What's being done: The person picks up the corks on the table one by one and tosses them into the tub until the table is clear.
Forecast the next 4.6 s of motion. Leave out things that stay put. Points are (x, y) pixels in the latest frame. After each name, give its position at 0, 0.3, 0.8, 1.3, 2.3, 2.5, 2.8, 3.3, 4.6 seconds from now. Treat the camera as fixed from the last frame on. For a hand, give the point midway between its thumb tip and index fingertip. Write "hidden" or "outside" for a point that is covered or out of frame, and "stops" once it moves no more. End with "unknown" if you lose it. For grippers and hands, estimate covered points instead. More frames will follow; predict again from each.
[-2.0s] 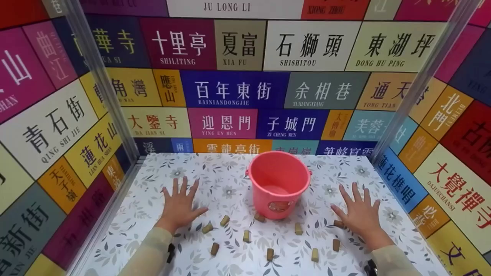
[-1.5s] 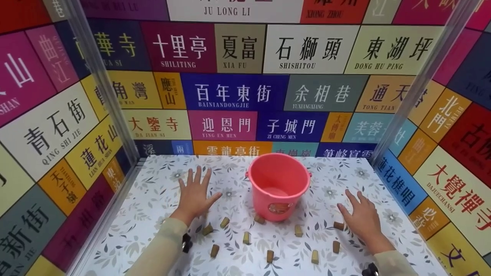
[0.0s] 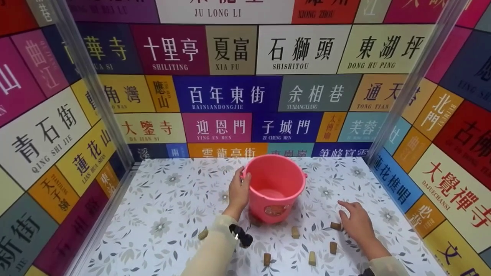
dark brown cork: (335, 226) (335, 226) (335, 226) (335, 226) (334, 225) (335, 225) (334, 225) (334, 224) (331, 194)
right hand: (344, 202) (343, 202) (336, 212) (335, 221) (335, 223) (336, 222) (336, 222) (336, 219) (332, 188)

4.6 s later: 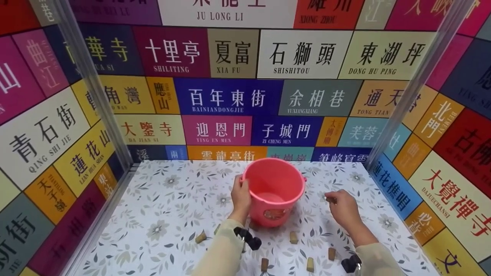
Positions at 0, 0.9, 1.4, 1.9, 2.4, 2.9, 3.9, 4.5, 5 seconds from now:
dark brown cork: (330, 199) (323, 179) (317, 172) (305, 169) (293, 171) (285, 172) (267, 198) stops
right hand: (331, 193) (324, 173) (318, 166) (306, 163) (293, 165) (285, 166) (284, 168) (309, 167) (324, 179)

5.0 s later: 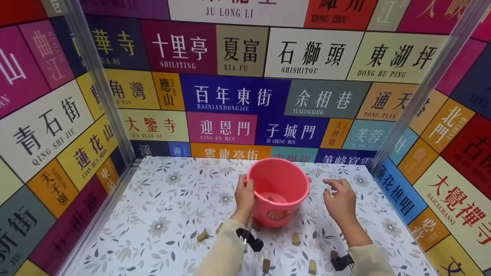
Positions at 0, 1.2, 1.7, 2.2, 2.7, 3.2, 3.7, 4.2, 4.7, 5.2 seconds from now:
right hand: (330, 181) (330, 209) (334, 219) (332, 228) (331, 235) (331, 241) (331, 248) (332, 252) (334, 252) (335, 248)

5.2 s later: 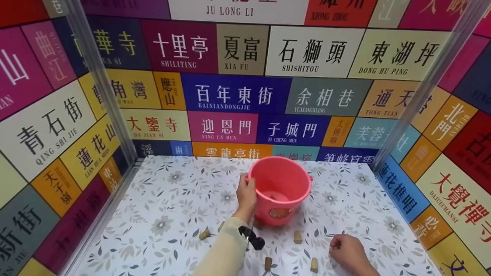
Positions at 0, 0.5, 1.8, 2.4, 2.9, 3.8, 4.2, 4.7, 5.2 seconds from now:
brown cork: (337, 245) (335, 240) (324, 213) (326, 200) (322, 190) (309, 178) (308, 174) (302, 168) (294, 170)
right hand: (337, 246) (334, 239) (322, 208) (323, 195) (320, 184) (306, 172) (304, 168) (297, 163) (291, 165)

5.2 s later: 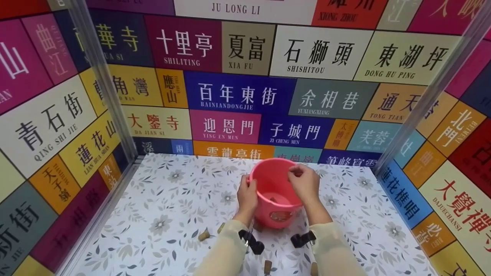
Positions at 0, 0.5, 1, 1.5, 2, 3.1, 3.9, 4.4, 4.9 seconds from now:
brown cork: (297, 173) (296, 173) (284, 198) stops
right hand: (293, 168) (292, 169) (298, 171) (310, 180) (319, 188) (322, 226) (317, 244) (314, 252) (313, 257)

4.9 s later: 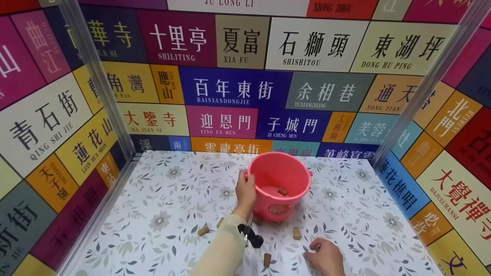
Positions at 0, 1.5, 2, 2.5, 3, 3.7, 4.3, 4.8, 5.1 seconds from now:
light tan cork: (312, 264) (314, 253) (316, 248) (318, 238) (318, 227) (315, 211) (311, 200) (310, 192) (310, 187)
right hand: (312, 249) (314, 252) (316, 248) (316, 237) (314, 224) (310, 205) (306, 193) (304, 185) (305, 181)

